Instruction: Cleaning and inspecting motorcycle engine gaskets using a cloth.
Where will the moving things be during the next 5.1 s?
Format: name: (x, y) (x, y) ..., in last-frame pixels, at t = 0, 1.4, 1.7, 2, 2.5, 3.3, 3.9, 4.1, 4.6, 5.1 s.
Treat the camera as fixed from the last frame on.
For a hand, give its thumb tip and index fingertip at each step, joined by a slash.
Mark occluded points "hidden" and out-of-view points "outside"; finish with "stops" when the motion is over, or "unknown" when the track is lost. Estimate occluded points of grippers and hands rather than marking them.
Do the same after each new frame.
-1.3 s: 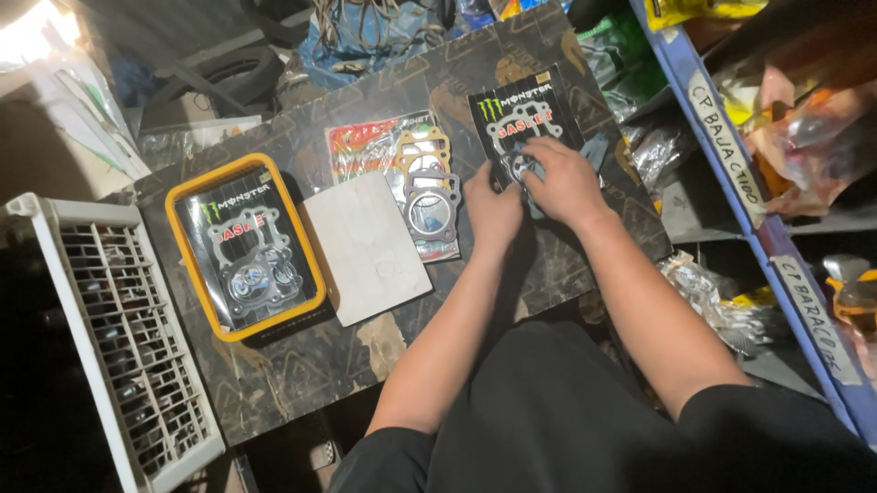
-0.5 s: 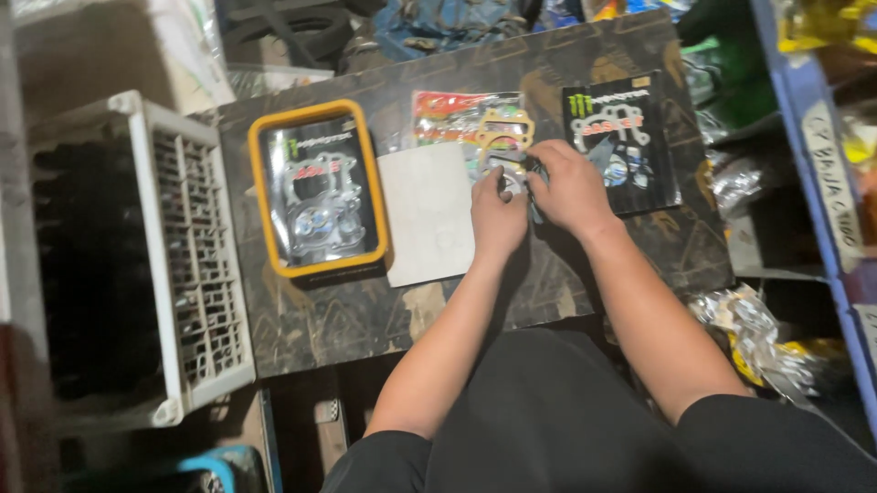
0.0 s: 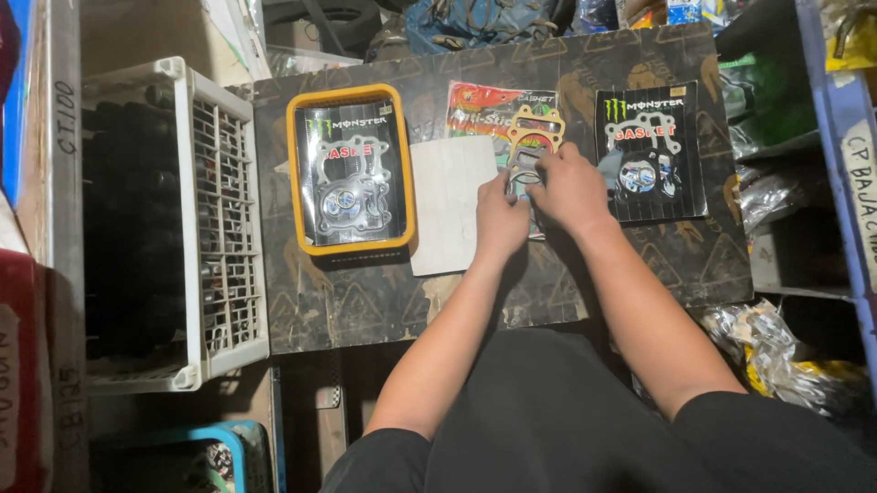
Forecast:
blue-grey cloth: (603, 170) hidden (538, 170) (529, 176) (512, 190) (493, 159) (484, 176) (498, 165) (479, 177) (479, 171)
grey metal head gasket: (525, 175) (527, 179) (514, 173) (485, 167) (459, 186) (464, 202) (473, 206) (477, 200) (466, 195) (467, 194)
left hand: (522, 203)/(506, 175) (522, 188)/(525, 181) (496, 183)/(504, 171) (466, 177)/(475, 167) (444, 177)/(450, 169) (424, 163)/(472, 148) (442, 165)/(483, 155) (444, 160)/(485, 151) (441, 154)/(483, 147) (440, 147)/(487, 147)
right hand: (536, 192)/(543, 171) (541, 172)/(543, 160) (520, 171)/(529, 147) (512, 159)/(527, 134) (483, 163)/(492, 145) (478, 153)/(495, 120) (476, 179)/(483, 164) (502, 167)/(506, 148) (482, 185)/(479, 164) (487, 171)/(476, 156)

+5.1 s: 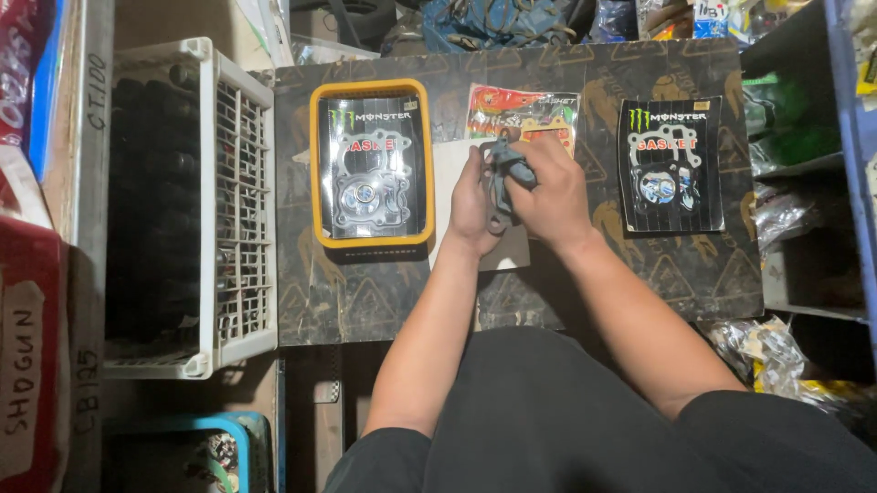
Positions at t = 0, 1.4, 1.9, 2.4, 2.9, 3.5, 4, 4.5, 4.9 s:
blue-grey cloth: (507, 170) (512, 184) (569, 138) (544, 168) (542, 185) (519, 146) (505, 155) (510, 160) (536, 156)
grey metal head gasket: (495, 192) (504, 176) (514, 181) (497, 173) (507, 162) (496, 188) (503, 201) (502, 202) (496, 189)
left hand: (467, 143)/(514, 146) (478, 148)/(515, 153) (454, 135)/(520, 125) (492, 155)/(494, 153) (505, 151)/(485, 141) (470, 155)/(512, 147) (486, 162)/(519, 172) (490, 166)/(519, 178) (475, 157)/(505, 166)
right hand: (515, 170)/(505, 154) (505, 198)/(505, 190) (566, 127)/(574, 117) (535, 158)/(544, 148) (546, 155)/(527, 158) (521, 153)/(521, 125) (511, 161)/(493, 135) (510, 174)/(505, 141) (528, 167)/(528, 138)

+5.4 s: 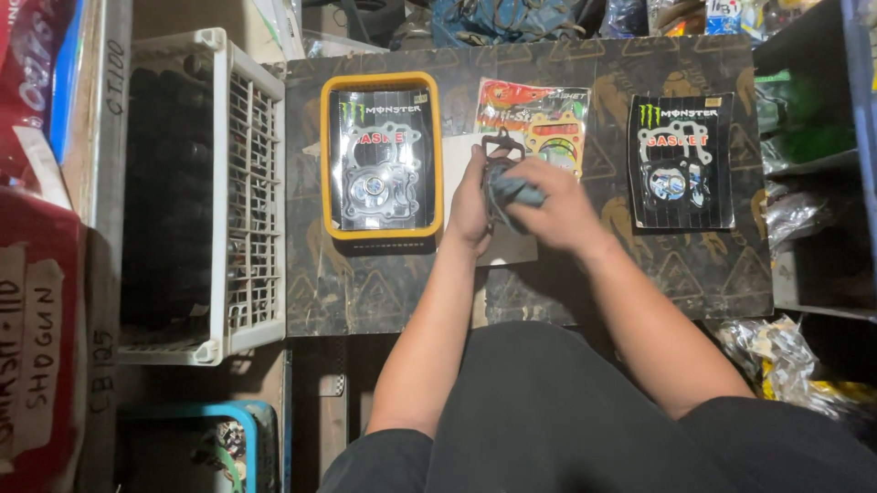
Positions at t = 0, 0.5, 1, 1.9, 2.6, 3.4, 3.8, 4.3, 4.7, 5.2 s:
blue-grey cloth: (511, 189) (509, 183) (523, 168) (552, 153) (501, 163) (498, 197) (499, 197) (512, 196) (516, 206) (522, 159)
grey metal head gasket: (497, 171) (498, 179) (508, 185) (508, 183) (494, 199) (499, 166) (496, 165) (497, 181) (491, 174) (498, 182)
left hand: (468, 150)/(503, 150) (466, 156)/(512, 149) (490, 153)/(532, 149) (475, 148)/(518, 138) (466, 159)/(497, 145) (473, 152)/(506, 148) (458, 141)/(497, 128) (466, 145)/(497, 129) (463, 157)/(491, 139) (466, 146)/(497, 140)
right hand: (508, 210)/(500, 181) (514, 190)/(503, 169) (521, 163)/(515, 149) (560, 164)/(557, 127) (497, 191)/(485, 161) (520, 201)/(487, 182) (509, 211)/(490, 192) (529, 218)/(508, 192) (524, 200)/(516, 174) (528, 152)/(530, 130)

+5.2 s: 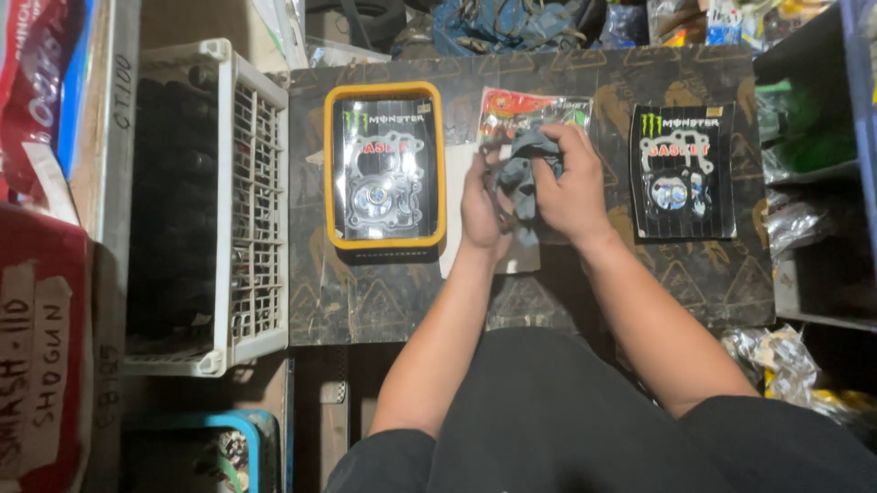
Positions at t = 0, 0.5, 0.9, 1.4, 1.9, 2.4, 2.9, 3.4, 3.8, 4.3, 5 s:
blue-grey cloth: (526, 163) (536, 165) (562, 187) (570, 209) (549, 238) (568, 234) (646, 229) (688, 222) (710, 224) (677, 217) (596, 219)
grey metal head gasket: (502, 186) (515, 195) (508, 186) (538, 174) (497, 178) (526, 172) (644, 149) (699, 145) (697, 154) (690, 158) (690, 158)
left hand: (469, 150)/(500, 144) (487, 157)/(520, 139) (464, 161)/(500, 145) (549, 169)/(505, 145) (486, 156)/(504, 145) (498, 153)/(523, 145) (616, 175)/(611, 153) (661, 173)/(656, 153) (671, 180)/(652, 163) (643, 173)/(623, 155) (569, 187)/(554, 169)
right hand: (532, 156)/(534, 134) (548, 160)/(531, 136) (538, 194)/(561, 190) (552, 194)/(556, 191) (538, 211)/(548, 213) (566, 197)/(562, 188) (659, 187)/(664, 179) (709, 186)/(713, 180) (728, 182)/(739, 177) (691, 176)/(704, 170) (595, 173)/(612, 170)

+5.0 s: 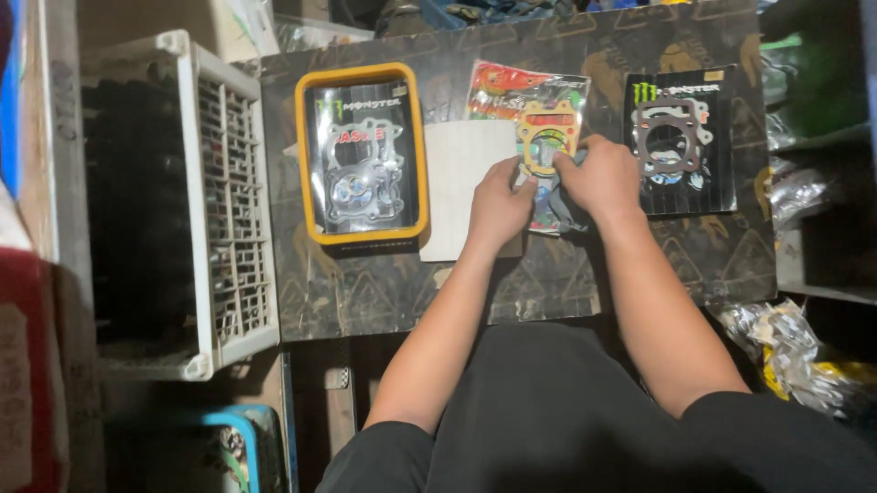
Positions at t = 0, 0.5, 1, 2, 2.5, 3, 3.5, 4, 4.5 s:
blue-grey cloth: (569, 208) (562, 206) (570, 202) (547, 205) (533, 188) (542, 156) (497, 180) (535, 159) (575, 129)
yellow paper gasket: (547, 140) (541, 147) (547, 146) (522, 133) (501, 155) (478, 144) (486, 145) (485, 160) (502, 172)
left hand: (532, 182)/(518, 163) (531, 178)/(513, 157) (536, 180)/(515, 158) (511, 164)/(484, 141) (526, 156)/(521, 139) (480, 143)/(504, 147) (474, 148)/(494, 162) (492, 152)/(506, 165) (504, 159)/(512, 176)
right hand: (563, 161)/(582, 155) (562, 165)/(575, 158) (574, 159)/(583, 146) (541, 162)/(551, 154) (519, 188)/(525, 184) (573, 134)/(586, 102) (508, 182)/(500, 172) (545, 135)/(547, 140) (588, 123)/(591, 117)

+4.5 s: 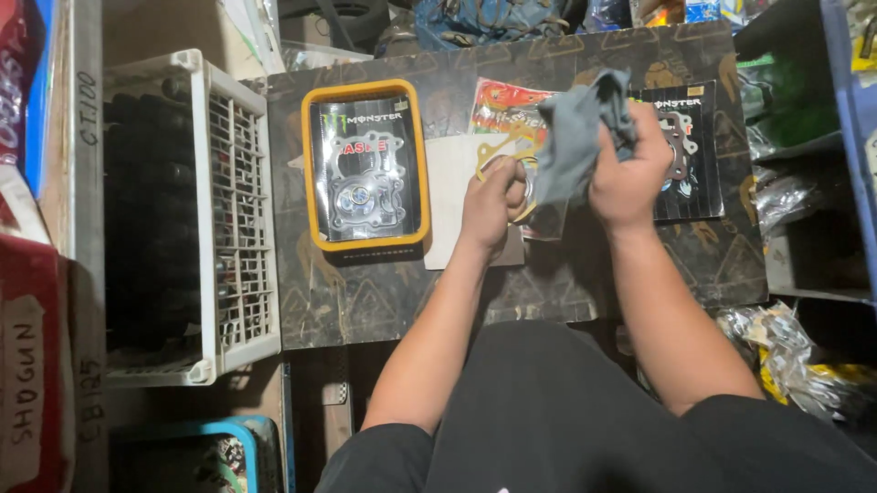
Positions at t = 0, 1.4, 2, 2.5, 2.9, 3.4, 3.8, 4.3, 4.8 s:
blue-grey cloth: (581, 131) (512, 192) (571, 159) (547, 220) (573, 207) (663, 218) (706, 198) (695, 179) (687, 185)
yellow paper gasket: (510, 174) (522, 160) (519, 181) (512, 164) (550, 148) (621, 149) (659, 142) (648, 137) (647, 136)
left hand: (512, 162)/(519, 178) (512, 181)/(514, 201) (495, 164)/(520, 194) (516, 167)/(518, 173) (533, 163)/(530, 163) (623, 152)/(615, 153) (678, 141)/(666, 145) (680, 142)/(651, 139) (668, 147)/(634, 135)
right hand: (594, 125)/(596, 121) (507, 177)/(525, 167) (574, 131)/(577, 122) (555, 188)/(546, 186) (589, 172)/(585, 172) (698, 186)/(694, 188) (747, 174)/(744, 168) (727, 154)/(727, 146) (724, 157)/(724, 153)

